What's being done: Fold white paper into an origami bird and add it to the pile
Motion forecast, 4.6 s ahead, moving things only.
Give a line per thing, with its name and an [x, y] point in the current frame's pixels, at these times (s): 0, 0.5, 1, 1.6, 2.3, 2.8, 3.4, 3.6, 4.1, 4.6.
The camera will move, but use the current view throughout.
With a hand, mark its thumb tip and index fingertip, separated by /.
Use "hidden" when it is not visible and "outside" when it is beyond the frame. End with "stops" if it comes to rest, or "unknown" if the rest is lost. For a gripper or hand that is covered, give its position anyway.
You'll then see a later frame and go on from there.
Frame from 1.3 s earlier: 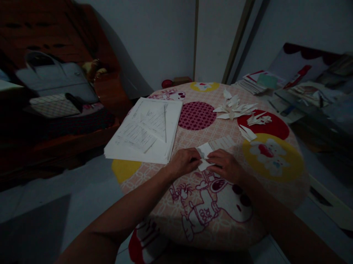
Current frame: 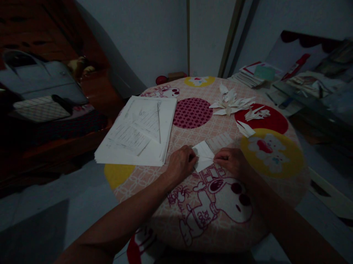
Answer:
left hand: [196, 158]/[194, 159] [194, 158]/[193, 159] [194, 158]/[192, 159] [200, 164]/[208, 159] [202, 168]/[210, 160] [204, 167]/[212, 159] [187, 169]/[196, 162] [187, 168]/[195, 162] [187, 167]/[195, 162] [194, 172]/[195, 162]
right hand: [214, 159]/[215, 163] [214, 159]/[215, 162] [215, 159]/[214, 161] [215, 158]/[214, 160] [219, 156]/[218, 158] [213, 156]/[212, 155] [203, 158]/[206, 157] [206, 158]/[207, 157] [215, 150]/[213, 149] [204, 144]/[202, 142]

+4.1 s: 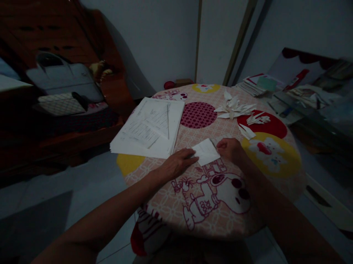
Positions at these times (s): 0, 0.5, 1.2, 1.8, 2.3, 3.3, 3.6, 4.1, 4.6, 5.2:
small folded white paper: [205, 152] [206, 152] [215, 160] [216, 162] stops
left hand: [191, 163]/[198, 159] [197, 167]/[199, 159] [208, 165]/[213, 163] [209, 168]/[216, 163] [208, 170]/[217, 166] [213, 163]/[212, 165] stops
right hand: [217, 150]/[216, 149] [207, 143]/[206, 141] [222, 166]/[224, 150] [230, 172]/[220, 164] [224, 166]/[224, 169] [223, 163]/[225, 166] [224, 163]/[226, 167] [223, 162]/[227, 167] [223, 162]/[226, 164] [220, 160]/[218, 160]

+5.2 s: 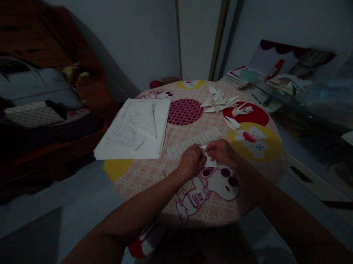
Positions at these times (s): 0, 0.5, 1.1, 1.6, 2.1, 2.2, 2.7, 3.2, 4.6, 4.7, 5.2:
small folded white paper: [208, 157] [203, 157] [203, 156] [203, 156] [204, 156] [204, 156] [204, 156] [206, 156] [197, 159] [197, 159] [192, 158]
left hand: [205, 156]/[202, 159] [191, 159]/[203, 159] [186, 163]/[202, 166] [187, 165]/[200, 170] [187, 166]/[200, 169] [186, 166]/[200, 169] [195, 170]/[195, 172] [203, 171]/[205, 156] [197, 153]/[190, 154] [198, 152]/[192, 152] [196, 148]/[195, 141]
right hand: [209, 154]/[207, 154] [207, 156]/[206, 155] [206, 156]/[206, 154] [205, 159]/[206, 155] [211, 158]/[209, 154] [213, 157]/[212, 153] [211, 148]/[212, 145] [209, 146]/[211, 146] [202, 152]/[204, 155] [201, 153]/[205, 156] [200, 152]/[201, 149]

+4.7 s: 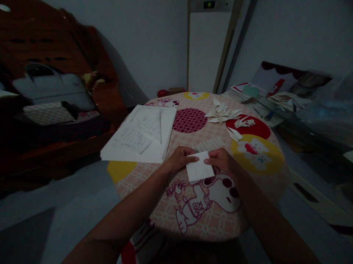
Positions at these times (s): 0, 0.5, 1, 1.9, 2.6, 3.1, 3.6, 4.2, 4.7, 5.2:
small folded white paper: [200, 166] [195, 166] [199, 164] [201, 160] [196, 159] [196, 159] [194, 159] [194, 158] [194, 158] [198, 158]
left hand: [201, 160]/[195, 159] [199, 156]/[198, 149] [210, 158]/[221, 154] [194, 173]/[197, 161] [187, 165]/[192, 162] [191, 173]/[197, 171] [189, 177]/[196, 172] [190, 176]/[198, 170] stops
right hand: [204, 161]/[207, 164] [203, 159]/[203, 157] [204, 166]/[206, 164] [209, 167]/[210, 170] [203, 165]/[203, 168] [204, 162]/[206, 165] [198, 162]/[200, 166] [197, 163]/[199, 166] [199, 162]/[200, 165] [212, 156]/[210, 158]

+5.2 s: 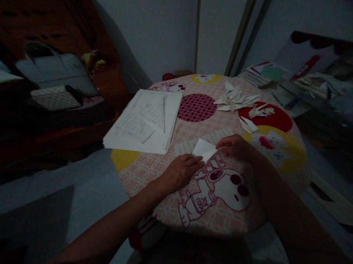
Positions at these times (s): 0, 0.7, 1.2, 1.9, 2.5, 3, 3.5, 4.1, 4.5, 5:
left hand: [192, 171]/[204, 165] [193, 171]/[204, 165] [192, 171]/[204, 165] [194, 172]/[203, 166] [200, 171]/[207, 160] [200, 172]/[207, 161] [199, 172]/[206, 161] [199, 170]/[204, 164] [199, 171]/[204, 165] [195, 166]/[204, 163]
right hand: [220, 149]/[218, 151] [217, 151]/[218, 154] [214, 153]/[216, 154] [212, 153]/[214, 155] [220, 147]/[221, 149] [218, 152]/[219, 153] [217, 151]/[218, 154] stops

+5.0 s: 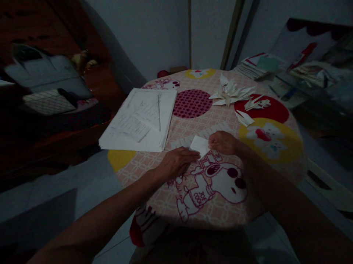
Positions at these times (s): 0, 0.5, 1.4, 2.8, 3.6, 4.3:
left hand: [192, 162]/[201, 159] [194, 161]/[205, 155] [199, 162]/[206, 158] [196, 155]/[198, 148] [194, 143]/[201, 130] [198, 146]/[196, 149]
right hand: [211, 147]/[213, 149] [211, 147]/[211, 149] [216, 140]/[216, 142] [213, 144]/[212, 144] [207, 151]/[207, 151] [214, 154]/[214, 155]

